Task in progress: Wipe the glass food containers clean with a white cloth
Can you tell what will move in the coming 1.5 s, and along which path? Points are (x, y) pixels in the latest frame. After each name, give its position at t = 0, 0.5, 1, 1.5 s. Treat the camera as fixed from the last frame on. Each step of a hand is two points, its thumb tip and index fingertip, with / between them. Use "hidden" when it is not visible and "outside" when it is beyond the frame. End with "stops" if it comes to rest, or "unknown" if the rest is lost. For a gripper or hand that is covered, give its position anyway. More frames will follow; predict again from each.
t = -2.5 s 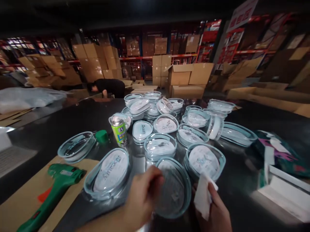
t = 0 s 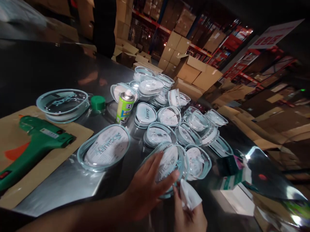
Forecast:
white wiping cloth: (190, 195) (186, 192) (188, 195) (192, 203)
left hand: (160, 191)/(177, 174) (162, 200)/(180, 179) (161, 199)/(178, 177) (162, 195)/(177, 172)
right hand: (175, 190)/(180, 184) (175, 192)/(176, 184) (175, 195)/(178, 186) (178, 197)/(182, 191)

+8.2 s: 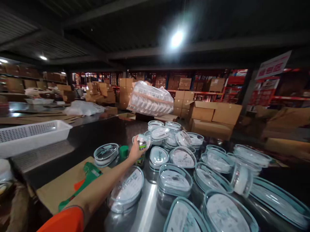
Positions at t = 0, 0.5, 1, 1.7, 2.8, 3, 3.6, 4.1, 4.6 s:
green aerosol spray can: (141, 151) (141, 147) (150, 172) (156, 188) (149, 148) (143, 149) (139, 150) stops
white wiping cloth: hidden hidden (211, 221) (189, 200) (217, 228) outside outside outside outside
oval glass container with teal-rimmed lid: (184, 220) (184, 220) (184, 220) (184, 220) (184, 220) (184, 220) (184, 220) (173, 213) (173, 215)
left hand: (145, 142)/(143, 137) (147, 139)/(147, 127) (161, 176)/(173, 161) (169, 200)/(181, 185) (156, 150)/(158, 132) (149, 145)/(147, 134) outside/(174, 182) outside/(177, 206) outside/(180, 212)

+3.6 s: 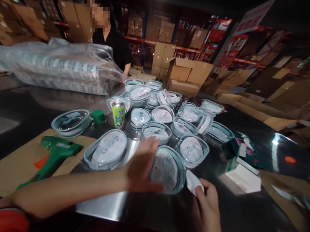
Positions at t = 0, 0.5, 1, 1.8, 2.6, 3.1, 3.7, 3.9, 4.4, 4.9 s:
white wiping cloth: (193, 182) (177, 191) (181, 183) (179, 200) (184, 185) (175, 204) (176, 193) (188, 186) (175, 201) (189, 188)
oval glass container with teal-rimmed lid: (167, 169) (166, 170) (166, 169) (168, 176) (169, 174) (168, 172) (169, 171) (170, 172) stops
left hand: (163, 186)/(160, 139) (170, 198)/(163, 155) (170, 202)/(164, 158) (171, 208)/(167, 164) (164, 199)/(167, 163) (169, 201)/(165, 158) (169, 196)/(165, 158) stops
right hand: (195, 186)/(194, 184) (179, 192)/(176, 189) (180, 193)/(178, 194) (181, 198)/(181, 199) (184, 194)/(184, 199) (181, 198)/(180, 203) (185, 195)/(180, 199) (189, 194)/(186, 202) (186, 200)/(180, 196) (191, 195)/(187, 201)

